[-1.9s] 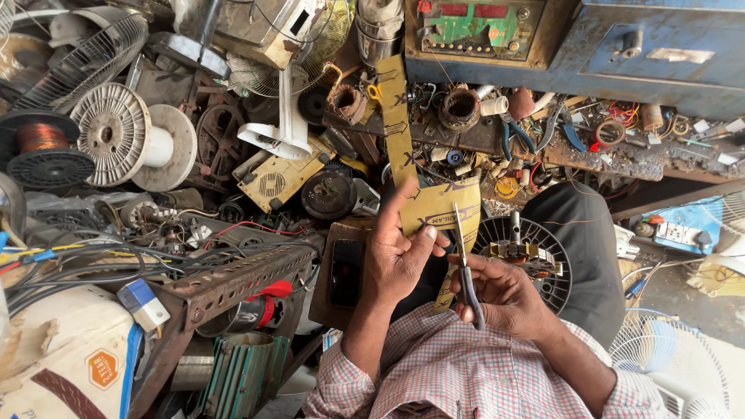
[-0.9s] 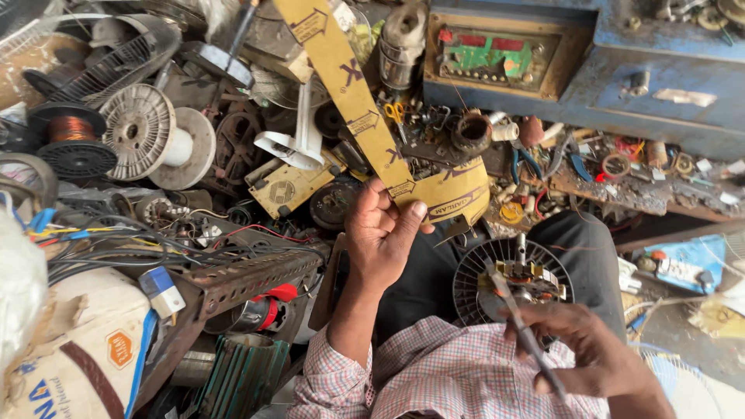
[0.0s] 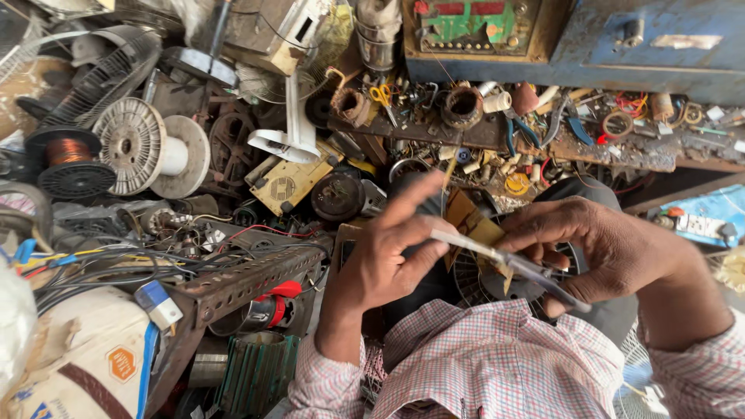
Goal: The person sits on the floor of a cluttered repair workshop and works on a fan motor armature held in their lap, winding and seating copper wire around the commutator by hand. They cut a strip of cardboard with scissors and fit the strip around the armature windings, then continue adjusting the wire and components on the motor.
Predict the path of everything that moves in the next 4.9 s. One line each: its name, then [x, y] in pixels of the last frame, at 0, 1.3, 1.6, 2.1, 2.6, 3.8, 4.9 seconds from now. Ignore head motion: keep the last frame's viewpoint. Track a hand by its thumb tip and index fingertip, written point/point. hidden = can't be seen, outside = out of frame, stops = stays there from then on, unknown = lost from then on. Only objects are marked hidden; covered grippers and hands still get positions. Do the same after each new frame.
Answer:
dark-handled scissors: [508, 261] [475, 293] [475, 287] [474, 289] [471, 284] [468, 273] [469, 297]
long yellow printed cardboard sheet: [463, 219] [396, 206] [394, 206] [394, 203] [398, 202] [408, 206] [438, 207]
left hand: [449, 250]/[448, 234] [412, 230]/[394, 189] [415, 230]/[385, 182] [414, 228]/[384, 183] [416, 229]/[389, 184] [422, 244]/[367, 189] [420, 223]/[413, 193]
right hand: [552, 317]/[495, 257] [495, 351]/[464, 283] [486, 340]/[463, 277] [488, 343]/[464, 278] [479, 335]/[462, 274] [473, 322]/[460, 265] [499, 349]/[457, 292]

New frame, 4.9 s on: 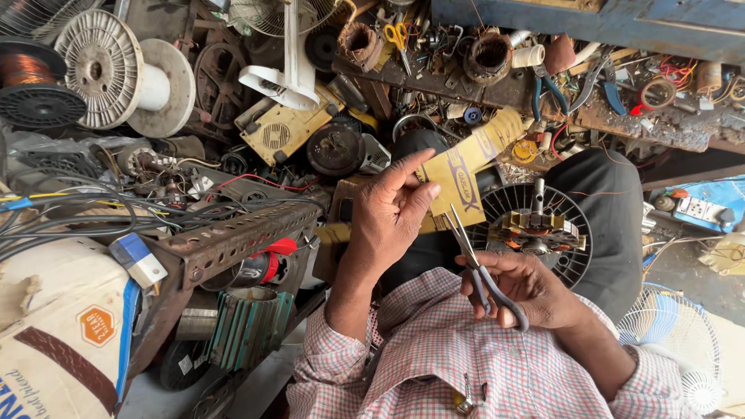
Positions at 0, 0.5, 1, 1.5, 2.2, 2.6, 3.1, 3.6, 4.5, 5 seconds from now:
dark-handled scissors: [475, 268] [473, 268] [463, 266] [466, 267] [469, 255] [472, 255] [473, 255] [470, 268] [475, 278] [471, 252]
long yellow printed cardboard sheet: [456, 170] [461, 175] [461, 176] [462, 177] [480, 191] [477, 196] [479, 201] [471, 206] [443, 177] [418, 154]
left hand: [435, 187]/[430, 152] [438, 196]/[436, 161] [434, 194]/[434, 159] [433, 197]/[433, 163] [455, 210]/[458, 171] [450, 201]/[450, 186] [455, 207]/[454, 190] [478, 227]/[475, 221] [444, 194]/[448, 188] [436, 178]/[439, 174]
right hand: [503, 323]/[462, 261] [498, 320]/[458, 261] [495, 321]/[451, 262] [502, 320]/[450, 262] [479, 311]/[458, 250] [477, 305]/[459, 252] [477, 306]/[463, 247] [474, 311]/[456, 257] [485, 328]/[460, 274] [480, 309]/[454, 247]

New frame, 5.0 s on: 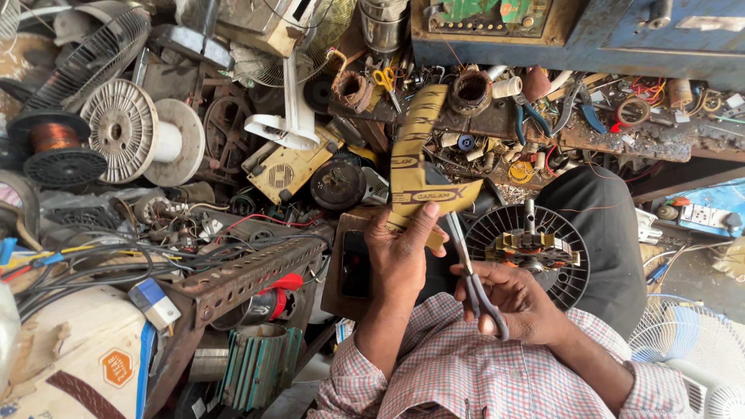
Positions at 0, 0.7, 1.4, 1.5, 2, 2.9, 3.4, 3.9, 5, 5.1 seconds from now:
dark-handled scissors: [470, 276] [468, 255] [466, 255] [466, 255] [467, 258] [494, 273] [490, 281] [483, 279] [499, 276] [499, 276]
long yellow printed cardboard sheet: [410, 186] [416, 191] [416, 189] [415, 189] [415, 191] [447, 199] [441, 201] [444, 204] [477, 205] [477, 204]
left hand: [429, 207]/[432, 203] [439, 215]/[439, 213] [435, 213]/[435, 210] [436, 215]/[434, 212] [439, 216]/[438, 215] [445, 221]/[447, 178] [435, 231]/[436, 190] [438, 237]/[441, 199] [453, 223]/[453, 203] [455, 226]/[454, 204]
right hand: [485, 332]/[455, 272] [477, 312]/[455, 250] [470, 312]/[453, 253] [472, 312]/[454, 252] [468, 309]/[455, 251] [564, 304]/[482, 286] [562, 312]/[478, 295] [546, 319]/[472, 290] [529, 325]/[493, 275] [528, 326]/[493, 277]

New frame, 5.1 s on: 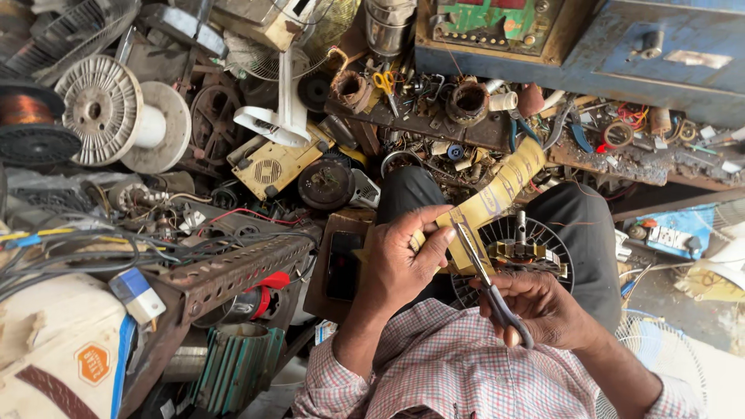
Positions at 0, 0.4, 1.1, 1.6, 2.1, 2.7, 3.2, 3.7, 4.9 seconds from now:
dark-handled scissors: [488, 284] [480, 283] [483, 279] [472, 282] [473, 281] [457, 277] [456, 270] hidden hidden
long yellow printed cardboard sheet: [475, 212] [476, 210] [488, 215] [481, 218] [491, 228] [486, 229] [497, 268] [356, 134] [336, 207]
small yellow cardboard piece: hidden hidden hidden hidden [442, 295] [422, 290] [418, 288] hidden [506, 345]
left hand: [452, 232]/[452, 210] [453, 227]/[453, 202] [463, 234]/[463, 207] [463, 244]/[466, 233] [467, 254]/[470, 250] [442, 247]/[446, 248] [439, 252]/[445, 247] [335, 155]/[327, 155] [506, 346]/[522, 341]
right hand: [515, 335]/[482, 285] [501, 332]/[480, 278] [498, 324]/[481, 271] [476, 330]/[463, 275] [465, 334]/[456, 271] [447, 327]/[441, 267] [449, 322]/[443, 269] [532, 352]/[507, 326] [517, 335]/[500, 323]

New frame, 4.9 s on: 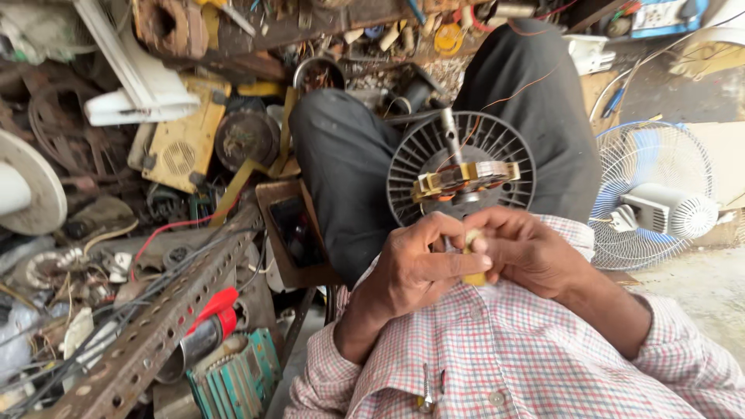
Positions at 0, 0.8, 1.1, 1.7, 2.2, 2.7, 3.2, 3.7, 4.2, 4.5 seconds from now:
small yellow cardboard piece: [474, 261] [478, 214] [488, 199] [494, 196] hidden hidden hidden [489, 185] stops
fan motor armature with shaft: [463, 178] [463, 178] [463, 178] [472, 178] [488, 170] [471, 181] [467, 167] [481, 185] stops
left hand: [471, 267]/[484, 261] [462, 212]/[458, 205] [491, 209]/[488, 191] [481, 212]/[488, 185] [481, 184]/[481, 141] [466, 193]/[444, 146] [479, 184]/[491, 177] [466, 185]/[460, 190] [474, 182]/[458, 190] [467, 196]/[453, 195]
right hand: [485, 239]/[465, 231] [503, 223]/[500, 210] [497, 214]/[495, 199] [494, 220]/[502, 181] [487, 199]/[488, 156] [480, 205]/[482, 166] [475, 206]/[481, 155] [464, 211]/[470, 160] [464, 212]/[469, 166] [479, 216]/[472, 168]

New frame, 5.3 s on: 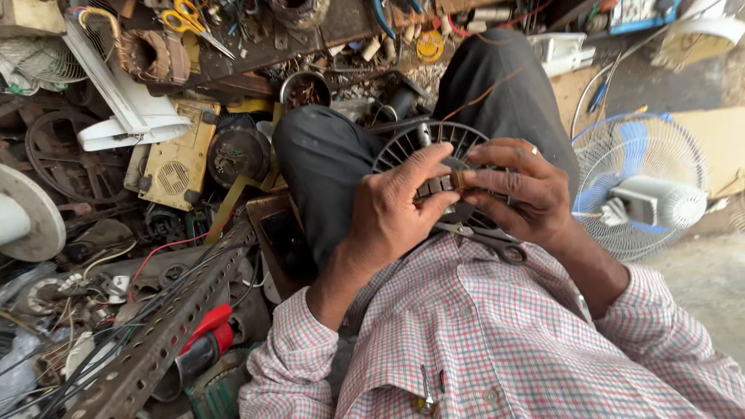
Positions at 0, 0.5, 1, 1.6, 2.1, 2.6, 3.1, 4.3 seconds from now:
small yellow cardboard piece: [458, 180] [461, 182] [396, 202] [452, 223] [442, 218] [438, 206] [442, 191] hidden
left hand: [454, 198]/[443, 145] [452, 198]/[452, 181] [380, 187]/[374, 158] [435, 234]/[429, 209] [426, 225]/[418, 216] [438, 218]/[424, 203] [439, 208]/[421, 194] [419, 206]/[425, 197]
right hand: [467, 203]/[469, 175] [467, 199]/[472, 183] [459, 202]/[458, 166] [475, 229]/[464, 219] [476, 225]/[476, 209] [454, 222]/[456, 198] [459, 218]/[459, 185] [431, 214]/[431, 154]

